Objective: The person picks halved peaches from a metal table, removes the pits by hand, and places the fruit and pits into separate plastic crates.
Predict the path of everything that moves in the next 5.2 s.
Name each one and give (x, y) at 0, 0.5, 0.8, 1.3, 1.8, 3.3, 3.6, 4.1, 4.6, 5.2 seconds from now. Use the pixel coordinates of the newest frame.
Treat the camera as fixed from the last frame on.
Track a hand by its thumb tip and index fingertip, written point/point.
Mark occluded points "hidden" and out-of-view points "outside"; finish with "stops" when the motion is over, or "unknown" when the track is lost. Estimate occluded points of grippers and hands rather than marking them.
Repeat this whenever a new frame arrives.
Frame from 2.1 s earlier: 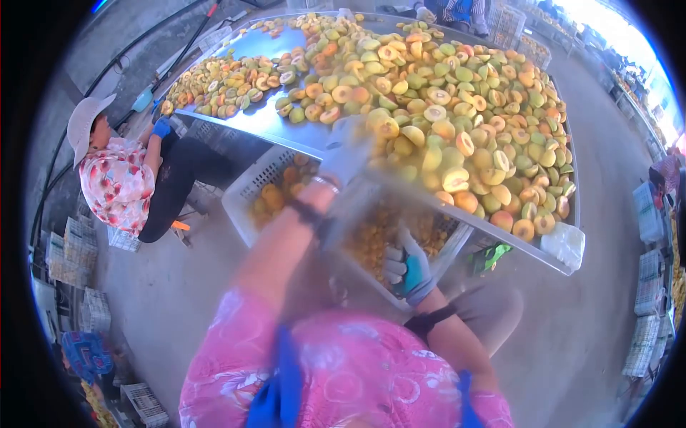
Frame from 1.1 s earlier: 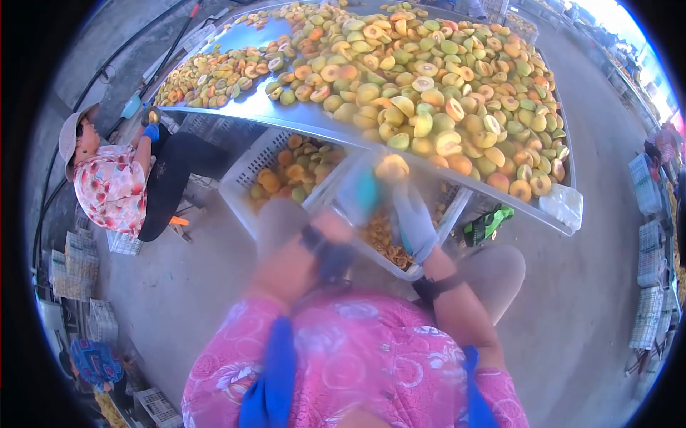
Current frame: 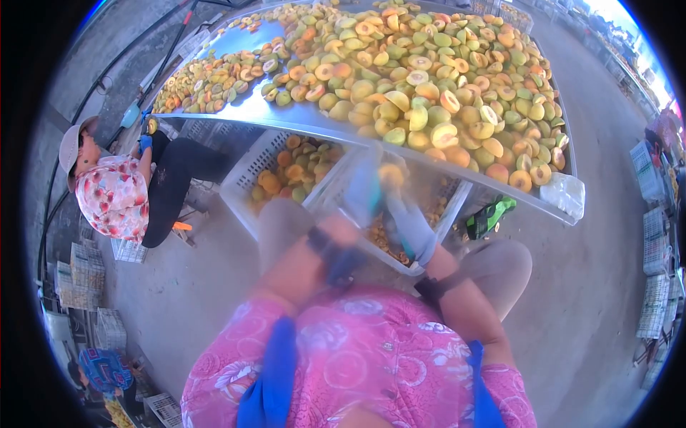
metal loop pitting tool: (390, 189) (385, 194) (385, 197) (384, 199) (372, 209) (397, 177) (398, 181) (397, 188) (390, 195) (389, 208)
yellow-orange peach half: (391, 174) (388, 180) (388, 183) (389, 187) (380, 197) hidden hidden hidden hidden hidden
yellow-orange peach half: hidden hidden hidden hidden hidden (387, 160) (393, 168) (396, 174) (392, 180) (394, 193)
left hand: (370, 146)/(392, 161) (377, 149)/(394, 171) (374, 152)/(394, 170) (372, 162)/(386, 169) (369, 162)/(386, 178) (371, 145)/(394, 148) (393, 170)/(398, 162) (381, 157)/(396, 159) (381, 157)/(395, 167) (395, 168)/(400, 190)
right hand: (394, 190)/(382, 196) (389, 198)/(379, 204) (387, 194)/(379, 209) (391, 199)/(379, 216) (378, 212)/(372, 230) (399, 183)/(386, 191) (398, 186)/(393, 190) (395, 192)/(388, 199) (391, 201)/(380, 207) (391, 207)/(386, 223)

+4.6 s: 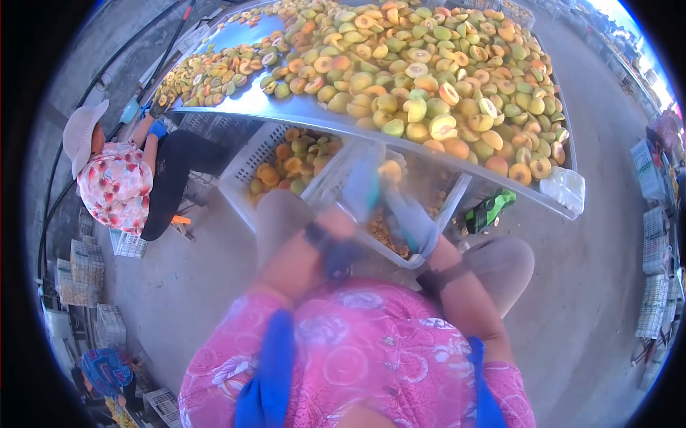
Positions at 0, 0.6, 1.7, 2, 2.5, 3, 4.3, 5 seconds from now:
metal loop pitting tool: (388, 185) (387, 199) (376, 175) (390, 176) (386, 175) (385, 176) (390, 188) (384, 200)
yellow-orange peach half: (390, 171) (392, 184) (335, 158) hidden hidden hidden hidden hidden
yellow-orange peach half: hidden hidden hidden hidden (349, 98) (375, 154) (390, 173) (386, 187)
left hand: (378, 148)/(393, 158) (393, 158)/(398, 181) (339, 149)/(346, 144) (336, 103)/(330, 93) (354, 103)/(354, 97) (369, 146)/(375, 143) (369, 152)/(389, 165) (388, 160)/(395, 175)
right hand: (389, 192)/(378, 198) (389, 197)/(383, 214) (387, 187)/(375, 201) (400, 182)/(384, 188) (394, 180)/(380, 191) (387, 179)/(380, 185) (392, 190)/(380, 205) (386, 197)/(377, 216)

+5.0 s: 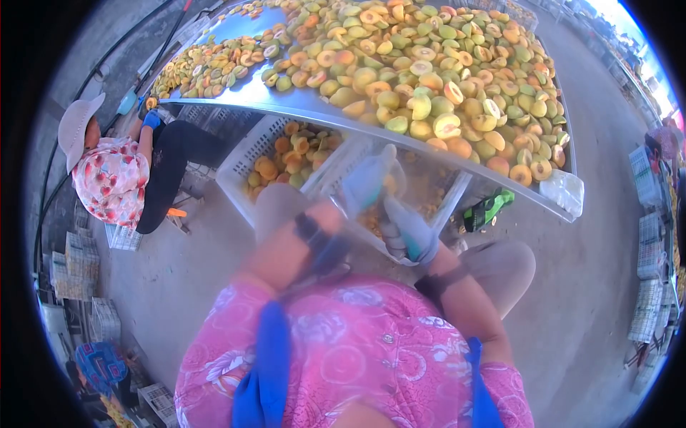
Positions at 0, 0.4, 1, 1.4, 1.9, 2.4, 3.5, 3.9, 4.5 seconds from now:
metal loop pitting tool: (388, 198) (381, 199) (370, 198) (361, 196) (371, 176) (394, 169) (133, 255) (142, 253) (418, 224)
yellow-orange peach half: (389, 184) (385, 186) (373, 185) (365, 182) (344, 159) (374, 168) hidden hidden hidden
left hand: (392, 157)/(398, 173) (376, 152)/(388, 171) (367, 149)/(383, 184) (359, 157)/(377, 176) (327, 138)/(342, 141) (370, 164)/(379, 155) (338, 206)/(341, 196) (344, 190)/(346, 184) (438, 125)/(444, 98)
right hand: (390, 194)/(380, 214) (385, 194)/(375, 214) (376, 198)/(368, 218) (369, 196)/(358, 213) (384, 185)/(370, 199) (394, 194)/(398, 179) (206, 284)/(185, 249) (240, 272)/(223, 246) (421, 244)/(429, 232)

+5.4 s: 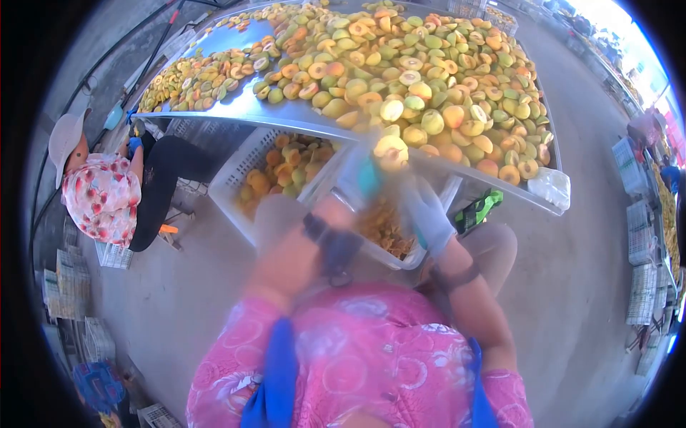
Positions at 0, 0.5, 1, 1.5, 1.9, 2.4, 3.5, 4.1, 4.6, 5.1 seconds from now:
metal loop pitting tool: (401, 177) (384, 180) (382, 185) (382, 182) (377, 197) (379, 215) (408, 183) (407, 180) (397, 178) (387, 190)
pale yellow peach half: (390, 152) (383, 170) (377, 176) (379, 173) (380, 183) (385, 198) hidden hidden hidden hidden
yellow peach half: hidden hidden hidden hidden hidden hidden (395, 110) (383, 157) (388, 171) (391, 176)
left hand: (380, 140)/(392, 139) (363, 159)/(382, 156) (368, 167)/(382, 163) (357, 162)/(380, 158) (369, 156)/(388, 169) (385, 172)/(392, 188) (399, 115)/(389, 90) (382, 161)/(384, 146) (384, 164)/(390, 161) (382, 156)/(397, 164)
right hand: (405, 185)/(403, 186) (388, 186)/(385, 192) (382, 199)/(384, 191) (381, 195)/(380, 188) (379, 204)/(375, 206) (377, 214)/(370, 226) (411, 181)/(389, 187) (405, 179)/(389, 187) (398, 187)/(393, 187) (383, 197)/(378, 191)

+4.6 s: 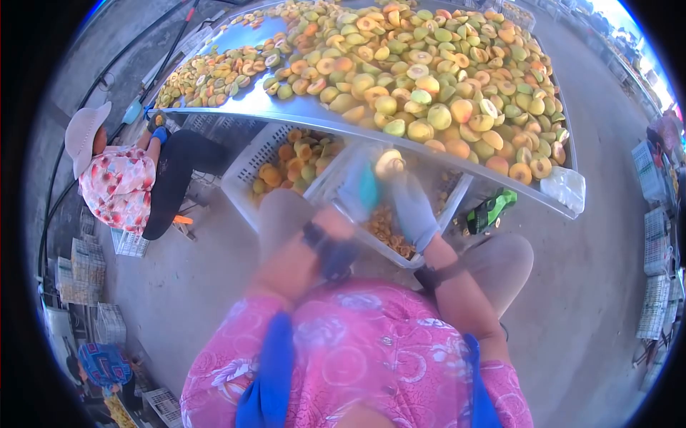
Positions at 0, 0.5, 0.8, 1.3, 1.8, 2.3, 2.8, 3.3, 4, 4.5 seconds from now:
metal loop pitting tool: (398, 171) (388, 184) (401, 186) (399, 192) (394, 196) (388, 207) (382, 207) (372, 203) (384, 181) (382, 181)
yellow peach half: (389, 164) (391, 170) (408, 173) (400, 176) (398, 181) (394, 193) (387, 194) (380, 193) hidden hidden
left hand: (384, 157)/(392, 154) (382, 148)/(398, 157) (396, 142)/(410, 155) (390, 145)/(408, 167) (392, 148)/(407, 173) (399, 164)/(403, 192) (383, 159)/(397, 189) (373, 167)/(389, 190) (356, 109)/(343, 107) (367, 115)/(363, 102)
right hand: (397, 180)/(393, 180) (384, 190)/(379, 185) (403, 185)/(397, 181) (398, 197)/(392, 207) (397, 194)/(390, 208) (386, 202)/(379, 217) (386, 206)/(376, 218) (381, 207)/(369, 223) (392, 186)/(378, 196) (388, 184)/(374, 198)

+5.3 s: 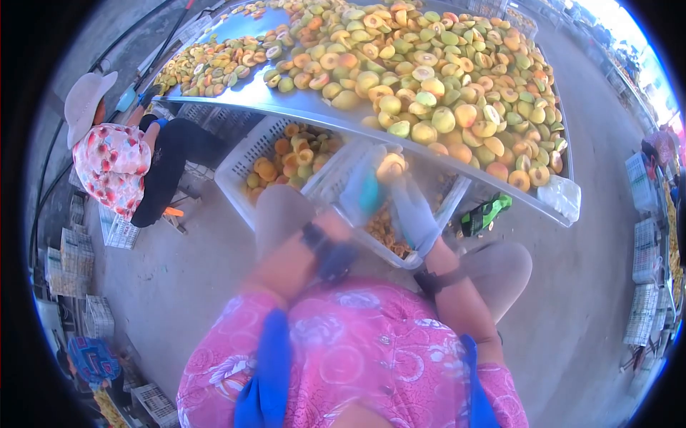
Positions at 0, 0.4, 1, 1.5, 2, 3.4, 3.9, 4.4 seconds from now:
metal loop pitting tool: (397, 178) (391, 185) (384, 195) (378, 200) (394, 183) (396, 175) (393, 177) (387, 189)
yellow-orange peach half: (391, 166) (391, 171) (385, 182) (382, 193) (324, 148) hidden hidden hidden
orange peach half: (371, 122) (371, 122) (371, 122) (371, 122) (371, 122) (383, 160) (389, 167) (389, 175)
left hand: (385, 160)/(397, 152) (380, 147)/(399, 156) (378, 149)/(393, 175) (388, 165)/(394, 189) (328, 128)/(338, 135) (383, 163)/(389, 148) (384, 155)/(398, 155) (384, 144)/(402, 171)
right hand: (398, 181)/(392, 183) (392, 186)/(386, 194) (386, 198)/(379, 209) (387, 204)/(379, 218) (403, 186)/(389, 195) (394, 179)/(389, 187) (394, 178)/(390, 179) (393, 188)/(383, 203)

